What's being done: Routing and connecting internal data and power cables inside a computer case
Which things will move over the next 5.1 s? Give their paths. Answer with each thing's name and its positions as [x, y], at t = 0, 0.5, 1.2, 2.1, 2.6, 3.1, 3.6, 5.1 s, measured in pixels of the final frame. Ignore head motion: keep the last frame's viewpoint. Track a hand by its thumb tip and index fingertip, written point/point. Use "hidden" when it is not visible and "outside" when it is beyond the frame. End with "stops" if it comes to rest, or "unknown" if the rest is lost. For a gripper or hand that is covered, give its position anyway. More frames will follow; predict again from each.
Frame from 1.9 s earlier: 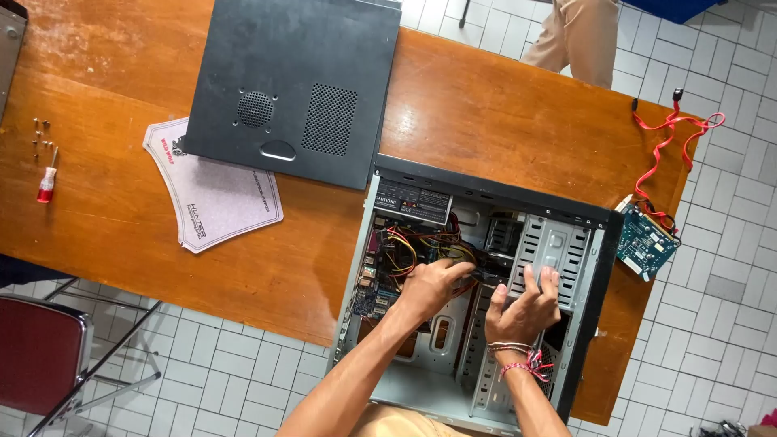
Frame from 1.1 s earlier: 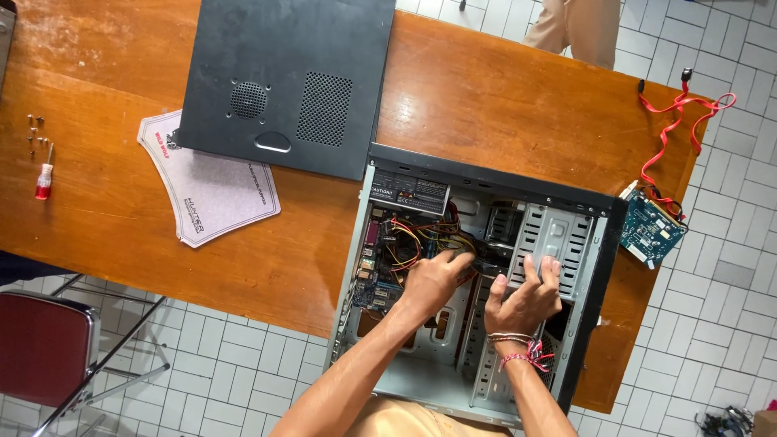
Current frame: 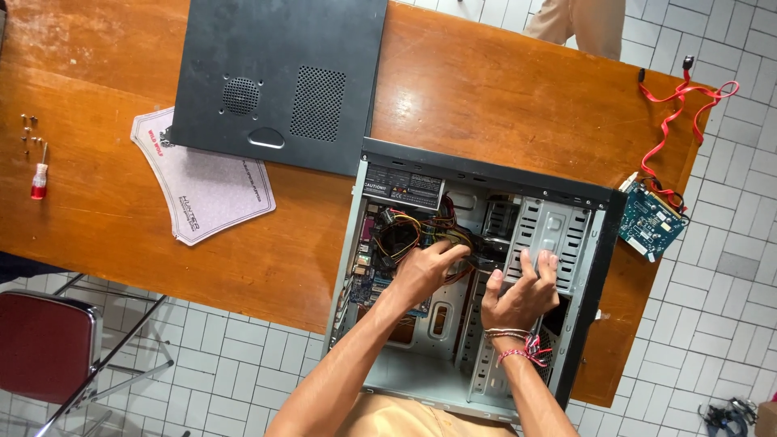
left hand: [457, 259]/[467, 254] [465, 260]/[469, 258] [463, 258]/[467, 254] [466, 256]/[470, 256] [463, 255]/[466, 242] [463, 254]/[462, 267] [470, 255]/[468, 259] [477, 253]/[471, 261]

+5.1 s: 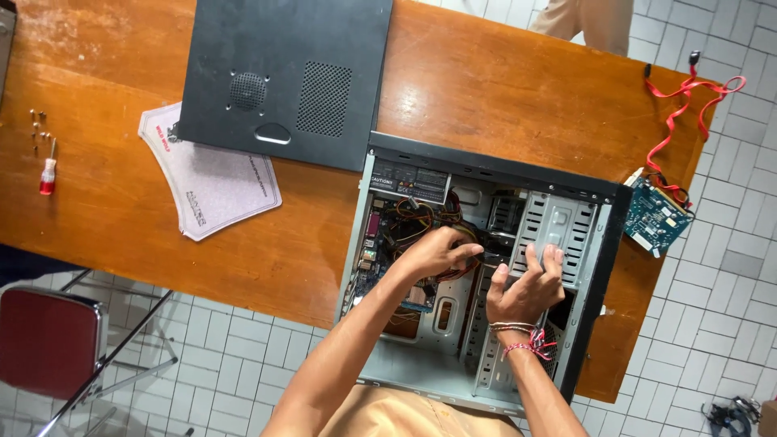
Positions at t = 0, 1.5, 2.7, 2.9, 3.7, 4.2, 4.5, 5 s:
multicolored power cable with black connectors: [449, 226] [444, 277] [438, 273] [441, 261] [472, 238] [467, 240] [464, 246] [462, 249]
left hand: [482, 249]/[476, 257] [409, 309]/[424, 234] [417, 304]/[413, 251] [437, 284]/[440, 243] [473, 235]/[480, 217] [471, 238]/[475, 231] [476, 241]/[478, 232] [475, 242]/[477, 241]

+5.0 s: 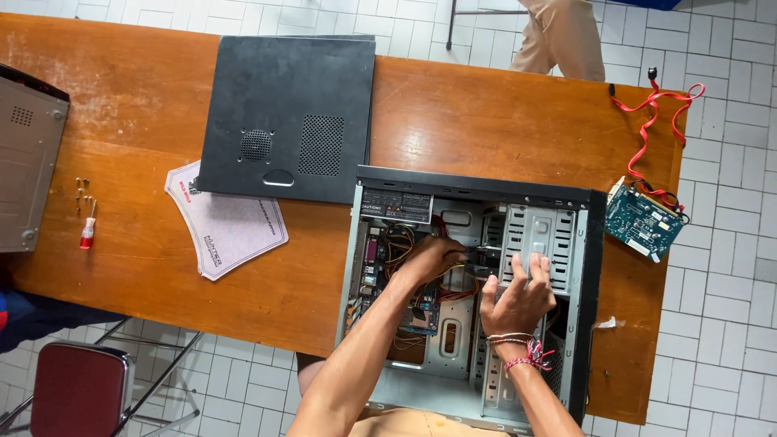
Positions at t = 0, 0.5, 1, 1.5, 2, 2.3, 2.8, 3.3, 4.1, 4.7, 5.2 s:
left hand: [466, 257]/[468, 256] [465, 256]/[472, 255] [461, 260]/[469, 257] [465, 256]/[472, 251] [463, 260]/[466, 246] [463, 259]/[464, 252] [459, 255]/[466, 250] [460, 256]/[466, 250] [462, 247]/[459, 235] [457, 254]/[465, 249] [460, 256]/[466, 253]

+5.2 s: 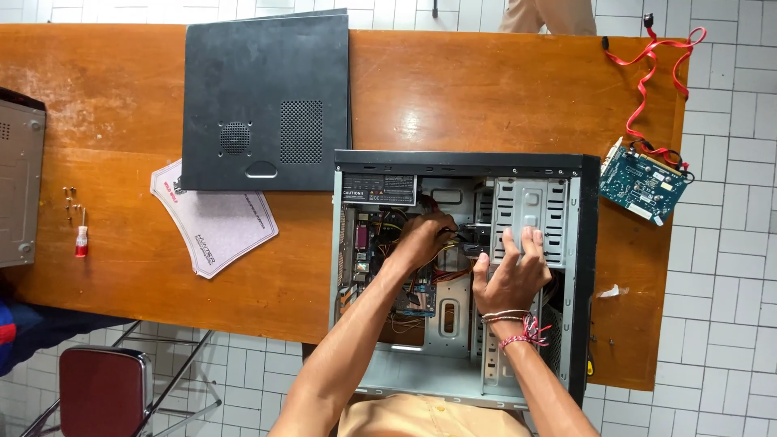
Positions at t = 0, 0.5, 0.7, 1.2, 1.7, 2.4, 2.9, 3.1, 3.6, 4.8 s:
multicolored power cable with black connectors: [448, 243] [449, 244] [448, 243] [432, 240] [412, 260] [421, 334] [452, 342] [453, 320] [454, 305] [411, 270]
left hand: [450, 236]/[456, 232] [453, 238]/[457, 235] [454, 239]/[459, 234] [414, 253]/[415, 241] [394, 292]/[390, 278] [364, 311]/[376, 324] [444, 383]/[435, 334] [455, 368]/[439, 321] [454, 322]/[461, 305] [453, 315]/[456, 300]
right hand: [483, 255]/[506, 232] [484, 255]/[506, 232] [484, 255]/[505, 232] [485, 255]/[508, 233] [485, 265]/[496, 250] [469, 318]/[476, 304] [469, 318]/[486, 307] [461, 324]/[473, 310] [469, 327]/[465, 310] [414, 251]/[422, 228]

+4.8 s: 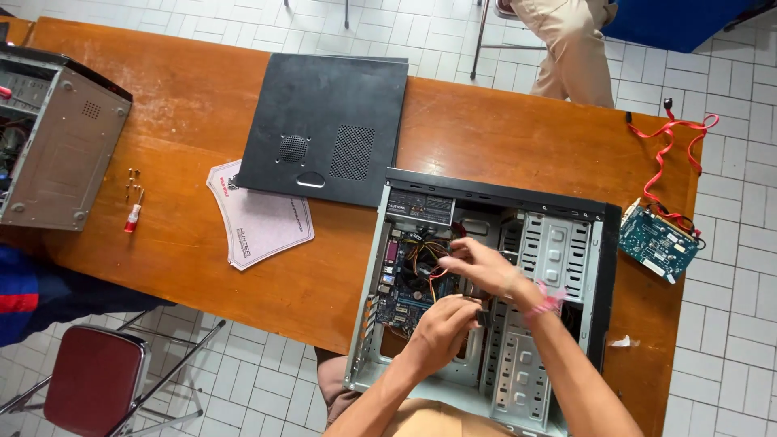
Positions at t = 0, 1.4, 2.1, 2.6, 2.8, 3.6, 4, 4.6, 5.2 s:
multicolored power cable with black connectors: [437, 279] [462, 265] [466, 262] [449, 262] [443, 267] [453, 267] [456, 266] [452, 263] [455, 250]
left hand: [475, 321]/[478, 309] [438, 275]/[462, 268] [455, 282]/[474, 272] [455, 271]/[461, 250] [441, 276]/[446, 253] [445, 282]/[462, 268] [444, 269]/[460, 264] [446, 273]/[460, 265] [443, 247]/[458, 231]
right hand: [441, 263]/[449, 247] [477, 237]/[486, 220] [484, 238]/[480, 235] [455, 250]/[457, 238] [455, 240]/[461, 241] [468, 238]/[469, 237] [469, 224]/[473, 232] [462, 226]/[467, 229] [464, 242]/[463, 240]

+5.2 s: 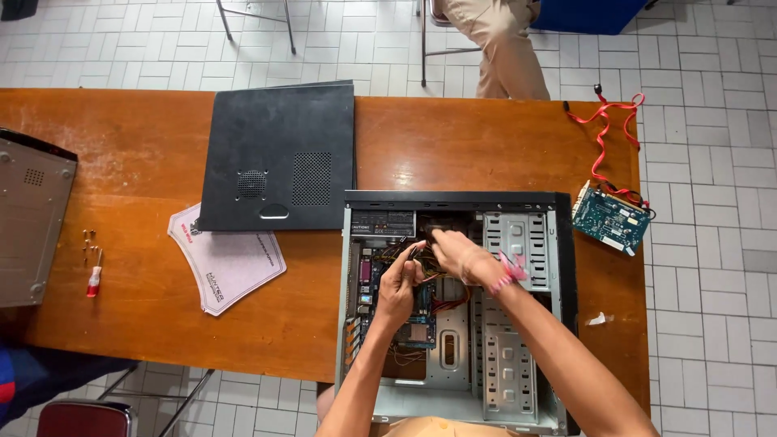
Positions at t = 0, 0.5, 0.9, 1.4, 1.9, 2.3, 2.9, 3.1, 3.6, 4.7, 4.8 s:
multicolored power cable with black connectors: [425, 261] [433, 262] [442, 259] [446, 267] stops
left hand: [411, 262]/[423, 243] [424, 251]/[436, 233] [447, 237]/[454, 230] [453, 245]/[456, 248] [458, 236]/[456, 242] [456, 243]/[451, 246] [460, 224]/[461, 231] [457, 233]/[458, 243] [455, 234]/[457, 241] [455, 240]/[457, 241] [455, 229]/[461, 230]
right hand: [432, 251]/[433, 249] [488, 246]/[505, 220] [489, 251]/[504, 227] stops

